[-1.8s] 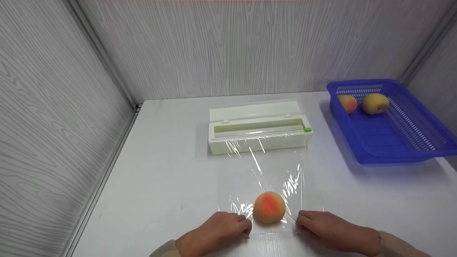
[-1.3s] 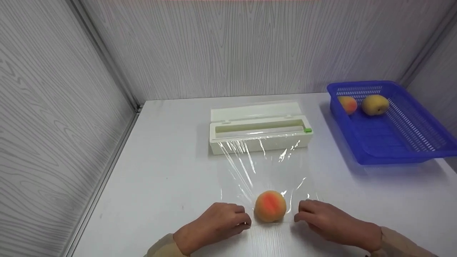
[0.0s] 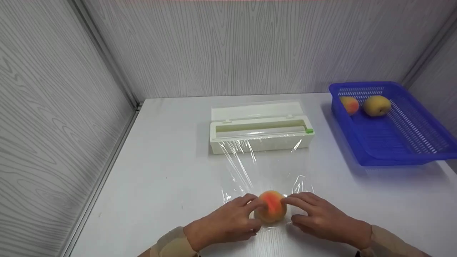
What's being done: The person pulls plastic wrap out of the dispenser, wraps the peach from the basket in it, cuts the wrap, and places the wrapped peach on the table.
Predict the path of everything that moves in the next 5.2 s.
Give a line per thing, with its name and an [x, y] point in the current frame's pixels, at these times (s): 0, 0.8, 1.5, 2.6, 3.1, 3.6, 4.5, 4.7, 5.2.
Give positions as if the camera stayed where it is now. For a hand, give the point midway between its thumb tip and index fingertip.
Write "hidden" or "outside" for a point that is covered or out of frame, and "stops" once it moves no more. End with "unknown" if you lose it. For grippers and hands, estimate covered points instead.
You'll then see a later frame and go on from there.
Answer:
yellow-red peach: [271, 206] [268, 201] [265, 195] [266, 185] [265, 181] [265, 176] [271, 211] stops
clear plastic wrap sheet: [266, 177] [265, 174] [264, 169] [266, 167] [265, 165] [268, 162] [263, 181] stops
left hand: [252, 223] [254, 197] [249, 183] [249, 170] [252, 166] [252, 166] [237, 168] [264, 191] [270, 221]
right hand: [290, 218] [288, 204] [275, 188] [274, 175] [275, 173] [277, 170] [274, 174] [274, 175] [279, 172]

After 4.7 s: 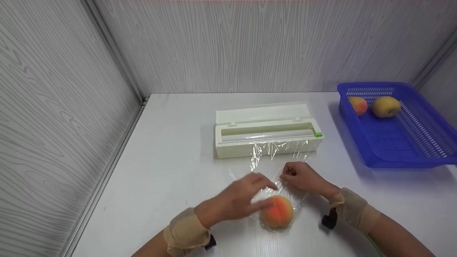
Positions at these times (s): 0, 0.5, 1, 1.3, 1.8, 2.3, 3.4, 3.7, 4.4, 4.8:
yellow-red peach: [276, 211] [278, 212] [277, 210] [277, 208] [275, 201] [273, 195] [274, 187] [274, 186] [272, 180] [269, 176]
clear plastic wrap sheet: [271, 177] [269, 179] [274, 178] [274, 177] [274, 174] [275, 171] [276, 166] [278, 166] [279, 163] [277, 160]
left hand: [270, 191] [275, 221] [277, 210] [275, 206] [272, 193] [270, 184] [269, 169] [268, 170] [267, 177] [264, 173]
right hand: [279, 174] [284, 172] [284, 204] [281, 206] [284, 198] [289, 194] [288, 184] [287, 184] [289, 174] [288, 160]

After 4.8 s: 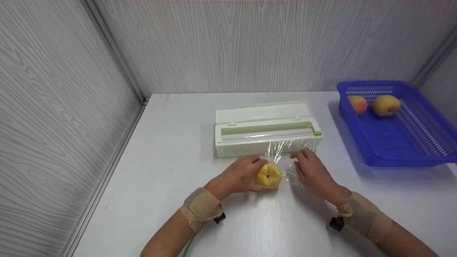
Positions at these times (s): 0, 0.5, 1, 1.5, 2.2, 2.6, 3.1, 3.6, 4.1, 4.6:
yellow-red peach: [268, 175] [266, 173] [267, 166] [268, 162] [267, 163] [268, 164] [268, 167] [268, 168] [269, 167] [273, 170]
clear plastic wrap sheet: [276, 159] [273, 155] [272, 154] [270, 152] [272, 152] [273, 152] [278, 160] [280, 160] [284, 159] [291, 166]
left hand: [263, 172] [263, 169] [262, 167] [263, 161] [265, 161] [266, 161] [267, 166] [268, 166] [276, 156] [308, 130]
right hand: [287, 159] [266, 170] [266, 162] [266, 156] [265, 154] [267, 156] [302, 142] [317, 129] [310, 129] [312, 130]

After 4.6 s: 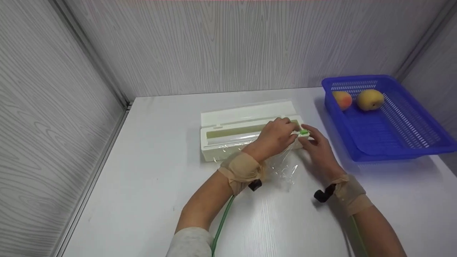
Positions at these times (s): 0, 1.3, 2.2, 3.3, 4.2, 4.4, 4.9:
green cutter slider: [304, 132] [302, 132] [300, 131] [286, 134] [255, 138] [251, 139] [230, 142]
left hand: [293, 129] [295, 125] [291, 126] [280, 129] [251, 135] [246, 135] [224, 138]

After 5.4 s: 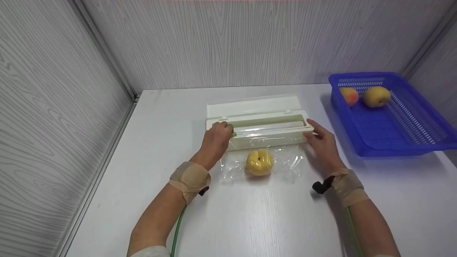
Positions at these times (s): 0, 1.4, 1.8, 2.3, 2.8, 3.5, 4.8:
clear plastic wrap sheet: [261, 158] [261, 158] [261, 158] [261, 158] [261, 158] [261, 158] [271, 158]
green cutter slider: [233, 134] [222, 136] [218, 136] [216, 136] [215, 136] [212, 137] [211, 137]
left hand: [229, 130] [215, 130] [212, 130] [211, 132] [210, 132] [206, 132] [258, 160]

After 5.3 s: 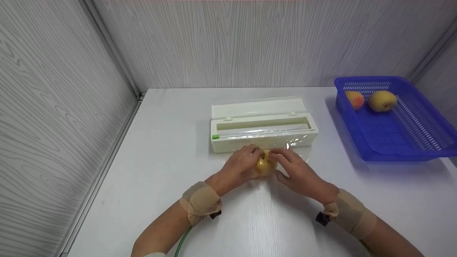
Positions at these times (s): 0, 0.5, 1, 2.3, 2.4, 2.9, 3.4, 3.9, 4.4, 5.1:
yellow-red peach: [264, 163] [264, 165] [264, 168] [264, 172] [264, 172] [263, 173] [263, 172] [266, 173] [268, 170] [271, 169]
clear plastic wrap sheet: [268, 156] [266, 158] [267, 161] [265, 167] [265, 167] [265, 169] [265, 170] [273, 172] [275, 170] [278, 173]
right hand: [271, 158] [266, 162] [268, 166] [265, 167] [265, 167] [263, 168] [262, 169] [262, 168] [263, 167] [272, 161]

